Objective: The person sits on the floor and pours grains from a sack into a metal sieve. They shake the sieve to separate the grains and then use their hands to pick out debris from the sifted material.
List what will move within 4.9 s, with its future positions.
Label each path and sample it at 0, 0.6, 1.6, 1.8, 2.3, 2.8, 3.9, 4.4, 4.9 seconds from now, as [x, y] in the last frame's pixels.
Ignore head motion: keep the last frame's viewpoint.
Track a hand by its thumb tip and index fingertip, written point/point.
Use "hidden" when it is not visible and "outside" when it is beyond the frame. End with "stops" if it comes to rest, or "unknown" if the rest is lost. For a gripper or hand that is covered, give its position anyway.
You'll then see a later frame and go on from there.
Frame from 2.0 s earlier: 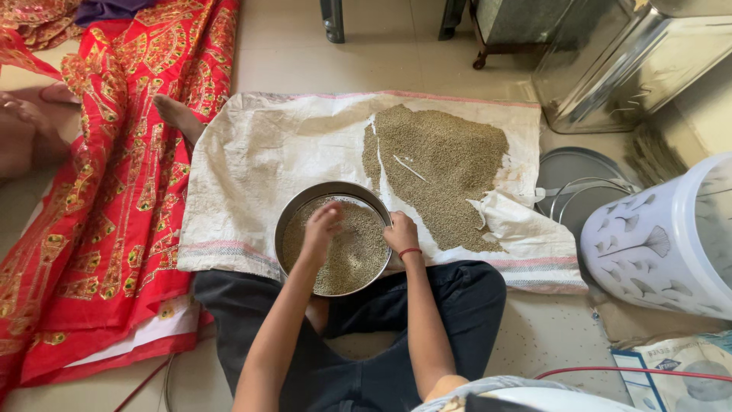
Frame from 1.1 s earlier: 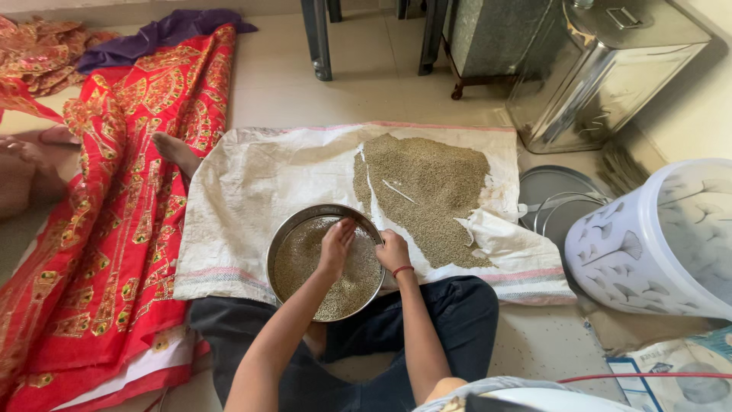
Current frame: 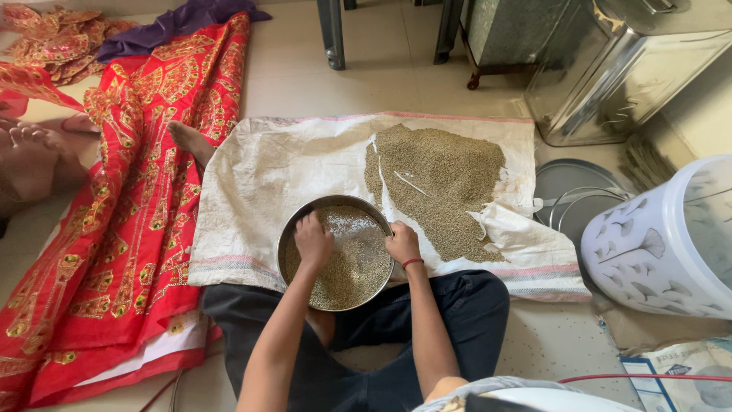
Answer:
left hand: [320, 232]/[314, 211] [355, 226]/[362, 212] [372, 283]/[387, 268] [364, 286]/[379, 277] [322, 287]/[317, 286] [307, 232]/[308, 219] [337, 245]/[349, 230] [352, 275]/[348, 281] [311, 240]/[325, 242]

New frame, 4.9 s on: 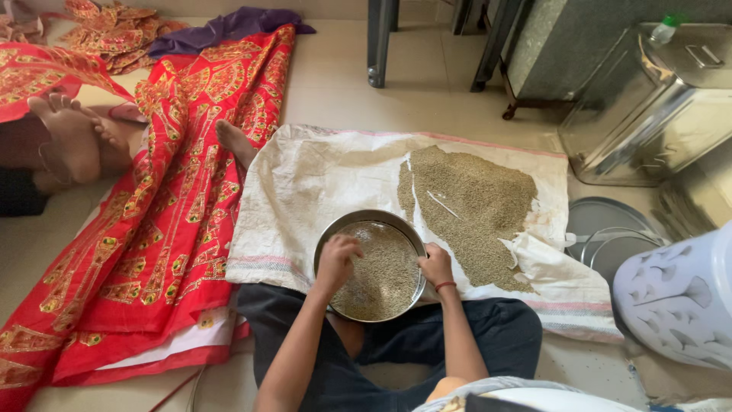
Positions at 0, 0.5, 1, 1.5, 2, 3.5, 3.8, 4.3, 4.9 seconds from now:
left hand: [349, 250]/[364, 253] [334, 234]/[328, 218] [328, 237]/[330, 228] [336, 235]/[331, 228] [336, 236]/[333, 229] [327, 234]/[331, 226] [326, 235]/[329, 227] [325, 235]/[327, 229] [323, 237]/[323, 232]
right hand: [421, 257]/[421, 254] [422, 269]/[423, 258] [409, 256]/[404, 237] [384, 293]/[381, 278] [384, 290]/[383, 284] [338, 283]/[338, 275] [367, 290]/[352, 283] [391, 290]/[382, 293] [354, 291]/[348, 283]

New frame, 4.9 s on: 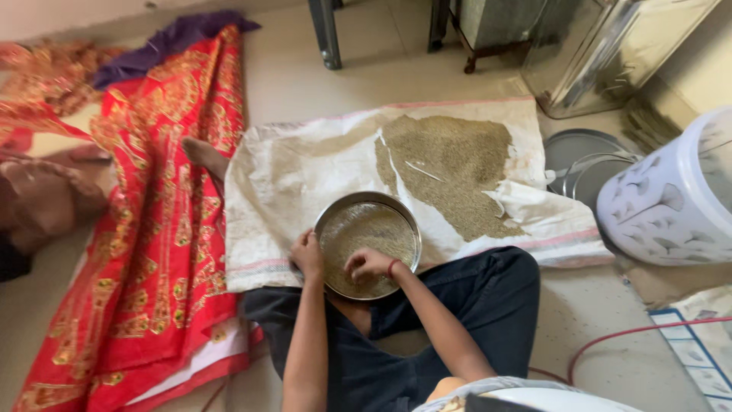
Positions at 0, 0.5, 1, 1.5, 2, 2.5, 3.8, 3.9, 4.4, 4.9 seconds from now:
right hand: [353, 278]/[346, 271] [353, 277]/[353, 274] [353, 277]/[339, 274] [357, 246]/[352, 242] [359, 244]/[358, 240] [351, 269]/[343, 263] [348, 275]/[347, 274] [375, 236]/[372, 220] [365, 253]/[364, 244] [361, 257]/[368, 253]

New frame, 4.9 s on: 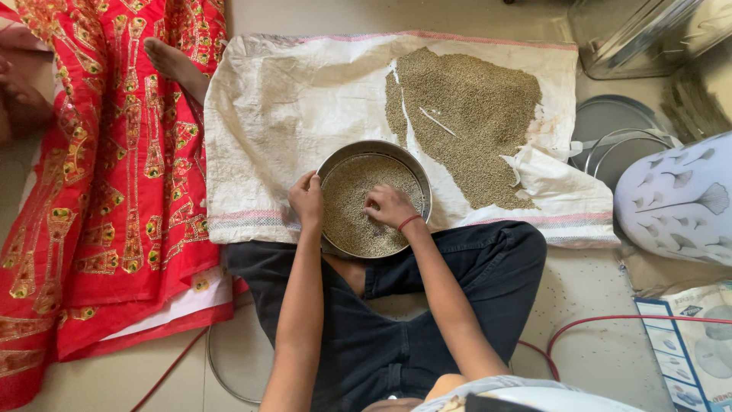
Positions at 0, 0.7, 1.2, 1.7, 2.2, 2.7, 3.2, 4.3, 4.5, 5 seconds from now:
right hand: [363, 210]/[370, 207] [360, 219]/[365, 215] [363, 228]/[365, 223] [362, 219]/[365, 216] [352, 199]/[353, 197] [356, 212]/[361, 208] [380, 180]/[382, 175] [370, 198]/[371, 198] [369, 194]/[373, 193] [391, 166]/[397, 154]

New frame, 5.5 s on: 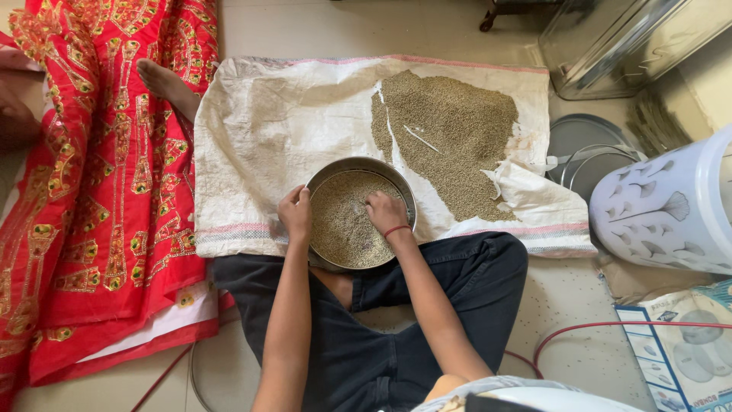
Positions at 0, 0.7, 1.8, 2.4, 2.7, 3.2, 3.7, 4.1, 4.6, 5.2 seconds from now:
right hand: [367, 205]/[368, 202] [363, 209]/[369, 208] [369, 205]/[371, 204] [371, 200]/[375, 201] [369, 202]/[375, 204] [367, 204]/[373, 206] [370, 193]/[373, 187] [360, 205]/[365, 205] [363, 202]/[363, 197] [356, 210]/[360, 206]

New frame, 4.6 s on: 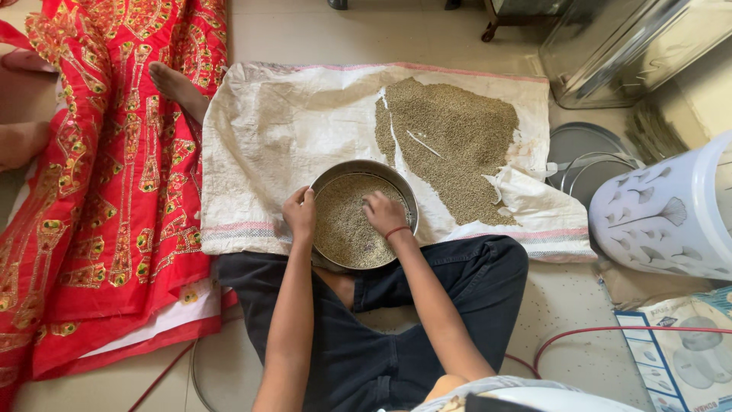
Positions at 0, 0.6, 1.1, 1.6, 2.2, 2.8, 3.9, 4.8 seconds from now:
right hand: [364, 205]/[364, 200] [357, 213]/[361, 209] [353, 211]/[357, 210] [368, 193]/[374, 179] [374, 185]/[389, 167] [354, 209]/[356, 209] [356, 214]/[364, 203] [381, 182]/[384, 176]

